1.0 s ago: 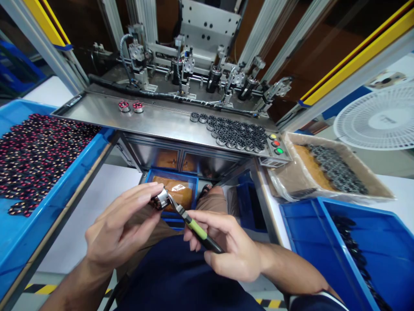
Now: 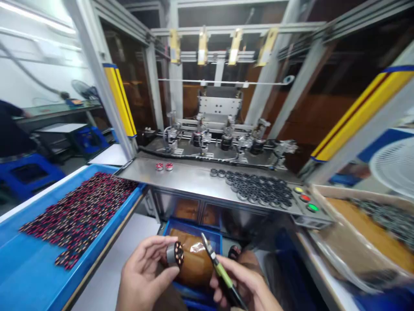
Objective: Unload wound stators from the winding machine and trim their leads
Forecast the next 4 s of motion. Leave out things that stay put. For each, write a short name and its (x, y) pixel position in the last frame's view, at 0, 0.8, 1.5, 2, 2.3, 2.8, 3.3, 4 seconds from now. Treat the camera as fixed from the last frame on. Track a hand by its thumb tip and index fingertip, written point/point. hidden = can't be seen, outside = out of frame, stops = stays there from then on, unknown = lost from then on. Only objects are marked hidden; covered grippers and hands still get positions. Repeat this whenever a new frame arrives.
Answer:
green and black wire cutters: (221, 271) (189, 175) (187, 177) (188, 177) (188, 176) (192, 181) stops
red-wound stator: (175, 254) (33, 262) hidden hidden hidden hidden hidden hidden
red-wound stator: (160, 167) (160, 167) (160, 167) (160, 167) (154, 168) (165, 255) (186, 272) (187, 263)
left hand: (175, 263)/(163, 241) (48, 252)/(48, 248) (73, 232)/(57, 211) (160, 161)/(160, 160) (161, 172)/(155, 157) (169, 266)/(151, 236) (191, 291)/(180, 234) (194, 272)/(182, 232)
right hand: (227, 309)/(211, 255) (188, 180)/(189, 174) (187, 181)/(189, 176) (187, 182)/(190, 177) (187, 182)/(189, 177) (185, 242)/(184, 244) (228, 278)/(230, 286) (195, 296)/(191, 281)

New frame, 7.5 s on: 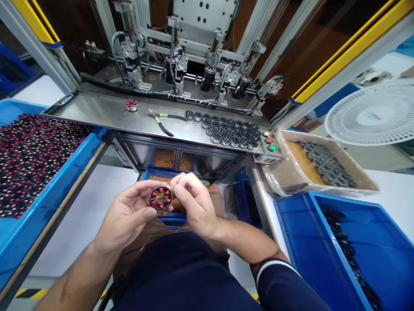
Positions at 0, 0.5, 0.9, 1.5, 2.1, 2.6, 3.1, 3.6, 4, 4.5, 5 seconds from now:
red-wound stator: (160, 198) (164, 199) (155, 195) (159, 201) (157, 205) (157, 202) (166, 211) (164, 201) (165, 199) (168, 194) (170, 194)
left hand: (157, 209)/(159, 186) (158, 209)/(163, 187) (166, 202)/(159, 182) (167, 212)/(160, 185) (164, 214)/(162, 190) (166, 210)/(161, 187) (171, 224)/(177, 197) (175, 212)/(165, 189) (176, 212)/(161, 182) (159, 194)/(169, 184) (160, 202)/(162, 187)
right hand: (177, 187)/(178, 192) (174, 183)/(179, 189) (167, 213)/(175, 195) (172, 200)/(178, 206) (170, 208)/(170, 208) (172, 218)/(172, 210) (174, 237)/(167, 222) (182, 212)/(180, 208) (181, 195)/(178, 203) (180, 189)/(179, 197) (182, 189)/(182, 196)

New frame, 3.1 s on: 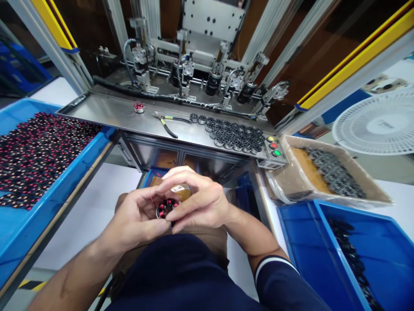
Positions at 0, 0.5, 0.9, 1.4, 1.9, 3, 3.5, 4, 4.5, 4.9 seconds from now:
red-wound stator: (168, 210) (166, 200) (166, 197) (170, 193) (171, 193) (173, 202) (172, 201) (171, 204) (174, 205) (177, 211)
left hand: (171, 222)/(178, 196) (175, 211)/(167, 188) (176, 212)/(164, 182) (161, 193)/(171, 184) (162, 201)/(165, 186) (175, 214)/(164, 195) (174, 214)/(158, 188) (169, 213)/(159, 192) (167, 217)/(157, 199) (172, 203)/(188, 206)
right hand: (174, 235)/(168, 220) (183, 212)/(180, 207) (182, 195)/(179, 202) (181, 189)/(180, 197) (184, 189)/(183, 196) (185, 190)/(184, 202) (182, 190)/(180, 201) (183, 191)/(182, 203) (184, 193)/(186, 200) (189, 219)/(185, 218)

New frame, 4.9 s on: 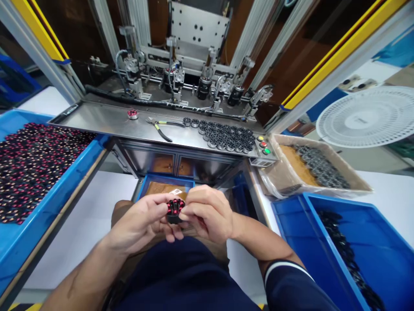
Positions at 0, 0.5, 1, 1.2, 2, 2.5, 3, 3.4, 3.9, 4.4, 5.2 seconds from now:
red-wound stator: (175, 210) (172, 205) (169, 201) (166, 213) (163, 228) (160, 221) (165, 201) (169, 203) (162, 189) (167, 196) hidden
left hand: (170, 203)/(184, 206) (171, 216)/(178, 192) (168, 226)/(167, 194) (141, 222)/(154, 192) (160, 202)/(181, 240) (145, 188)/(180, 207) (169, 219)/(156, 186) (167, 215)/(170, 195) (164, 203)/(158, 183) (168, 212)/(165, 187) unknown
right hand: (186, 217)/(183, 216) (180, 225)/(186, 196) (182, 204)/(182, 207) (179, 208)/(178, 211) (180, 217)/(173, 224) (177, 203)/(169, 212) (181, 189)/(181, 198) (181, 194)/(180, 200) (166, 211)/(169, 216) (183, 195)/(161, 207) (180, 199)/(183, 204)

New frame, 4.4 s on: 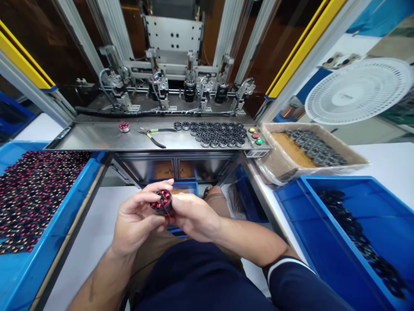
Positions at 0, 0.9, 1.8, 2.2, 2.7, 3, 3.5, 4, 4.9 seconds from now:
green and black wire cutters: (153, 135) (153, 135) (153, 135) (153, 135) (153, 136) (165, 138) (182, 218) (175, 220) (176, 222)
red-wound stator: (162, 202) hidden (159, 220) (129, 201) (120, 200) (121, 204) (147, 194) (143, 199) (145, 204)
right hand: (177, 199)/(160, 213) (175, 203)/(179, 207) (177, 213)/(180, 213) (157, 159)/(158, 144) (155, 142)/(155, 135) (164, 143)/(158, 140) (183, 235)/(172, 204) (180, 235)/(164, 208) (184, 236)/(165, 208)

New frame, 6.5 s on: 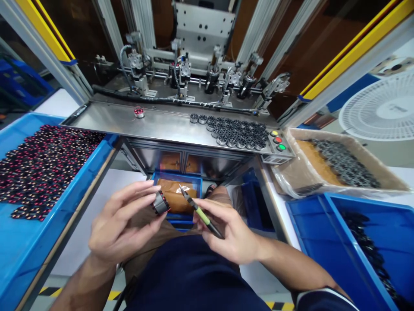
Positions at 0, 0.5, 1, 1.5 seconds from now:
green and black wire cutters: (200, 212) (195, 228) (193, 228) (191, 224)
right hand: (206, 232)/(188, 202) (211, 261)/(182, 216) (207, 259)/(178, 217) (204, 255)/(175, 216)

